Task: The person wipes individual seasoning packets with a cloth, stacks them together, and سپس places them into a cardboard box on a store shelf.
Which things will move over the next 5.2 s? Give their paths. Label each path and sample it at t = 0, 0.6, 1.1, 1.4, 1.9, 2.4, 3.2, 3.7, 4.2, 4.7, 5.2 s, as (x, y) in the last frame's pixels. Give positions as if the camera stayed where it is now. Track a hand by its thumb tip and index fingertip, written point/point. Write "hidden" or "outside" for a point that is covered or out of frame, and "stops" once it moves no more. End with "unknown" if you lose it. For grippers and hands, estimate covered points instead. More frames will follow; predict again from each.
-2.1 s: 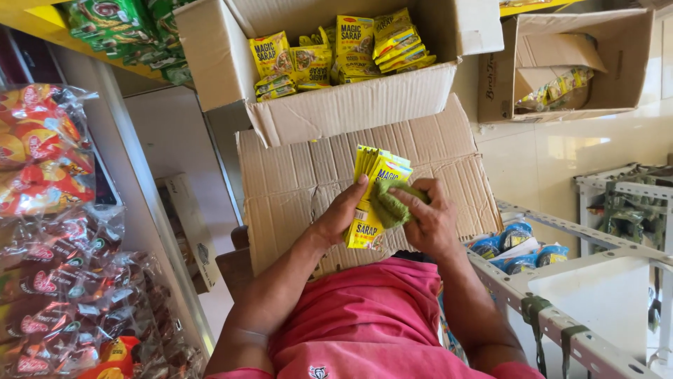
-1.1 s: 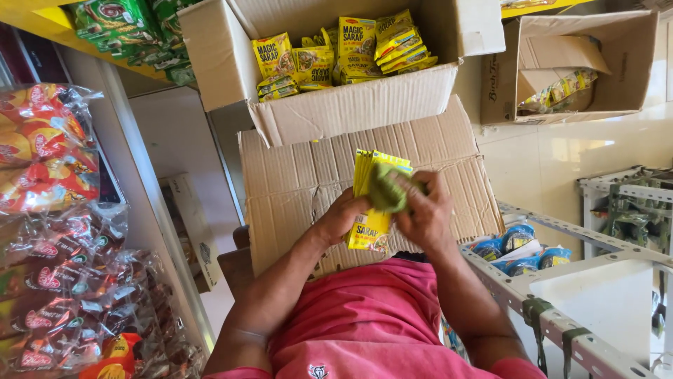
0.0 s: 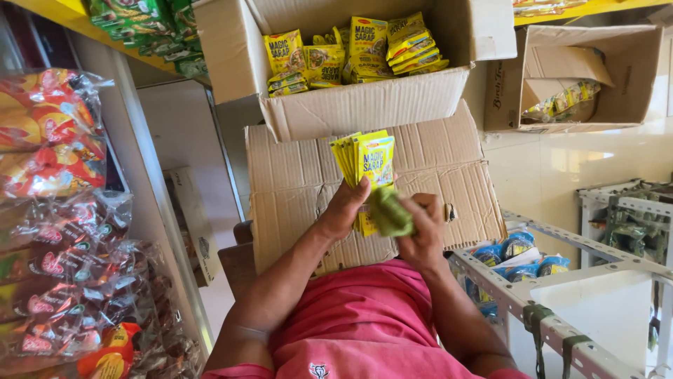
bundle of yellow seasoning packets: (370, 181) (369, 182) (363, 180) (370, 178) (370, 181) (358, 177) (359, 182) (365, 195) (367, 201) (372, 202) (373, 189)
green cloth: (390, 212) (406, 200) (409, 192) (410, 195) (412, 195) (403, 196) (431, 190) (395, 189) (397, 176) (436, 163) (410, 188)
left hand: (375, 176)/(379, 161) (367, 178)/(379, 159) (316, 160)/(361, 142) (369, 200)/(374, 155) (363, 186)/(373, 156) (326, 162)/(370, 157) (332, 158)/(372, 163) (347, 166)/(376, 172) (361, 171)/(388, 184) (354, 191)/(388, 193) (378, 179)/(371, 172)
right hand: (395, 218)/(395, 198) (394, 212)/(390, 195) (394, 208)/(394, 195) (398, 202)/(394, 192) (396, 208)/(395, 193) (389, 195)/(388, 202) (442, 196)/(432, 184) (410, 196)/(399, 181) (407, 184)/(402, 172) (441, 162)/(438, 160) (415, 186)/(408, 182)

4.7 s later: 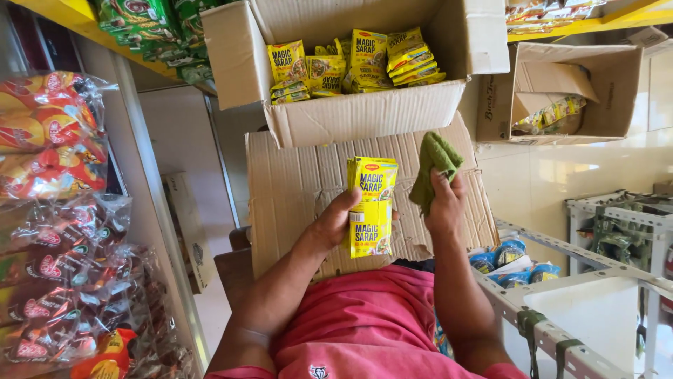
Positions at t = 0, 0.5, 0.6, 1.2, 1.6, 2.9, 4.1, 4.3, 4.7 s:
bundle of yellow seasoning packets: (371, 206) (372, 194) (372, 197) (366, 206) (364, 200) (355, 204) (353, 202) stops
green cloth: (434, 168) (409, 193) (409, 195) (396, 205) (412, 190) (388, 177) (367, 204) (377, 197) (381, 198)
left hand: (355, 195)/(387, 198) (377, 184)/(370, 177) (379, 190)/(373, 181) (369, 192)/(380, 180) (363, 188)/(368, 184) (356, 187)/(371, 196) (348, 184)/(364, 192) (344, 183)/(363, 186) (347, 185)/(365, 191)
right hand: (439, 167)/(436, 166) (414, 192)/(406, 188) (413, 192)/(406, 186) (405, 206)/(401, 200) (415, 192)/(415, 187) (383, 195)/(395, 196) (365, 212)/(369, 200) (377, 208)/(380, 198) (381, 207)/(383, 195)

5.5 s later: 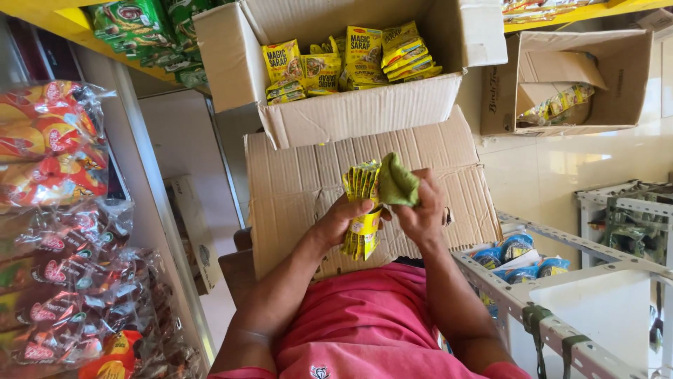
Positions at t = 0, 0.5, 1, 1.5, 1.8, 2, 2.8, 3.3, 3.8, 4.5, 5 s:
bundle of yellow seasoning packets: (363, 211) (371, 213) (383, 206) (387, 215) (386, 213) (359, 205) (332, 193) (349, 184) (362, 174) (364, 183) (368, 176)
green cloth: (397, 181) (409, 175) (423, 171) (404, 183) (402, 171) (420, 174) (380, 216) (410, 201) (423, 192) (411, 190) (394, 180)
left hand: (373, 205)/(382, 200) (388, 216)/(389, 205) (398, 230)/(392, 196) (395, 241)/(390, 200) (392, 241)/(391, 202) (365, 204)/(377, 191) (328, 180)/(350, 167) (326, 165)/(358, 163) (361, 172)/(361, 161) (365, 180)/(366, 168) (374, 184)/(364, 157)
right hand: (393, 193)/(394, 177) (402, 190)/(399, 176) (415, 176)/(415, 171) (401, 199)/(412, 200) (398, 186)/(405, 184) (417, 182)/(413, 180) (378, 225)/(382, 226) (406, 215)/(400, 213) (425, 194)/(424, 184) (397, 192)/(400, 202) (394, 200)/(410, 196)

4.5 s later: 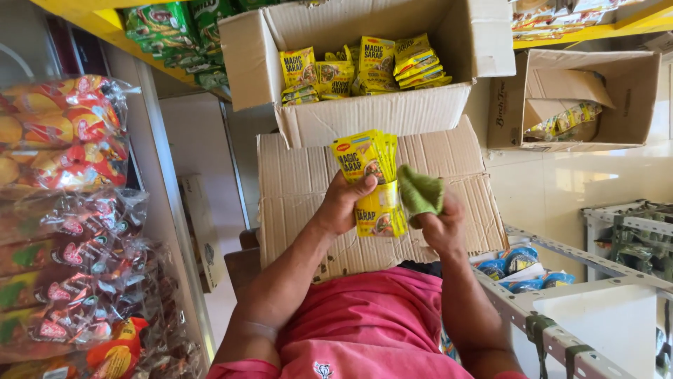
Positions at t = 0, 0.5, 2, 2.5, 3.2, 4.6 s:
bundle of yellow seasoning packets: (372, 185) (377, 179) (387, 206) (384, 204) (376, 187) (375, 175)
green cloth: (420, 194) (403, 183) (402, 182) (424, 163) (381, 220) (407, 155)
left hand: (374, 182)/(375, 171) (383, 187)/(373, 160) (395, 213)/(390, 183) (392, 210)/(385, 183) (381, 177)/(373, 171) (381, 176)/(372, 162)
right hand: (406, 195)/(409, 204) (402, 203)/(418, 200) (411, 189)/(420, 190) (424, 175)/(434, 177) (381, 227)/(378, 215) (420, 180)/(412, 160)

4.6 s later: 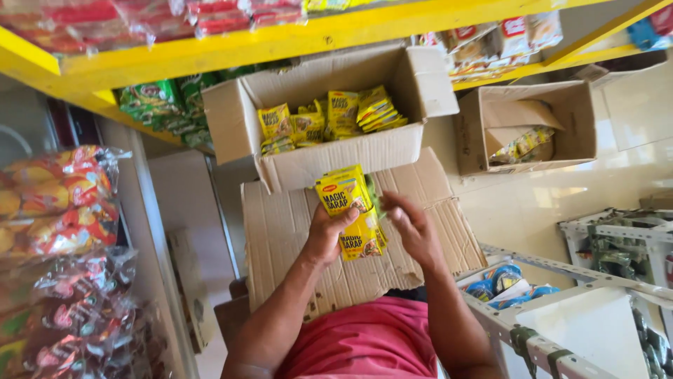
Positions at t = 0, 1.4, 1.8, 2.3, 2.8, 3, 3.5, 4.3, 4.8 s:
bundle of yellow seasoning packets: (352, 212) outside outside outside outside outside stops
green cloth: (375, 197) (375, 197) (375, 197) (375, 197) (375, 197) (375, 197) (375, 197) (372, 178) (457, 169)
bundle of yellow seasoning packets: (373, 102) (373, 102) (373, 102) (373, 102) (373, 102) (373, 102) (373, 102) (379, 99) (361, 93)
left hand: (358, 213)/(349, 200) outside outside outside outside outside (422, 81)/(412, 56) (389, 106)/(386, 89) (315, 123)/(346, 102)
right hand: (394, 213)/(385, 194) outside outside outside outside outside (466, 146)/(456, 150) (370, 200)/(367, 182) (455, 184)/(468, 163)

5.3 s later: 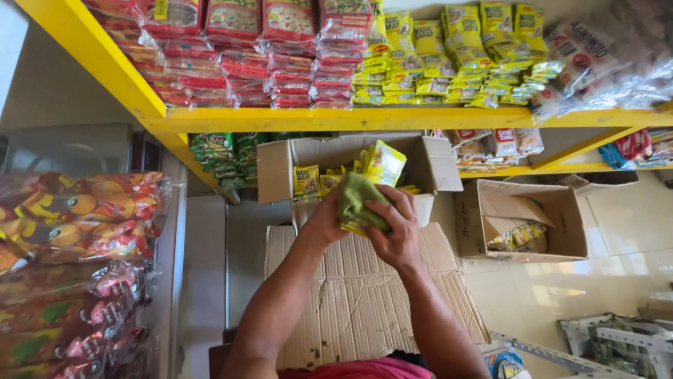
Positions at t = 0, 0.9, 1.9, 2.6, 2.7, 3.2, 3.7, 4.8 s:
green cloth: (360, 201) (379, 158) (359, 179) (361, 186) (364, 169) (368, 186) (372, 141) (382, 202)
bundle of yellow seasoning packets: (374, 181) (370, 176) (358, 166) (365, 167) (365, 167) (364, 164) (362, 164) (366, 221)
left hand: (342, 174)/(367, 187) (357, 166)/(372, 175) (343, 144)/(370, 159) (352, 143)/(377, 163) (357, 150)/(375, 163) (347, 144)/(375, 156) (366, 143)/(375, 150) (364, 215)/(371, 213)
right hand: (360, 223)/(364, 203) (370, 174)/(383, 149) (354, 198)/(360, 175) (356, 203)/(359, 179) (364, 187)/(368, 163) (365, 204)/(369, 180) (368, 157)/(375, 139) (376, 213)/(381, 202)

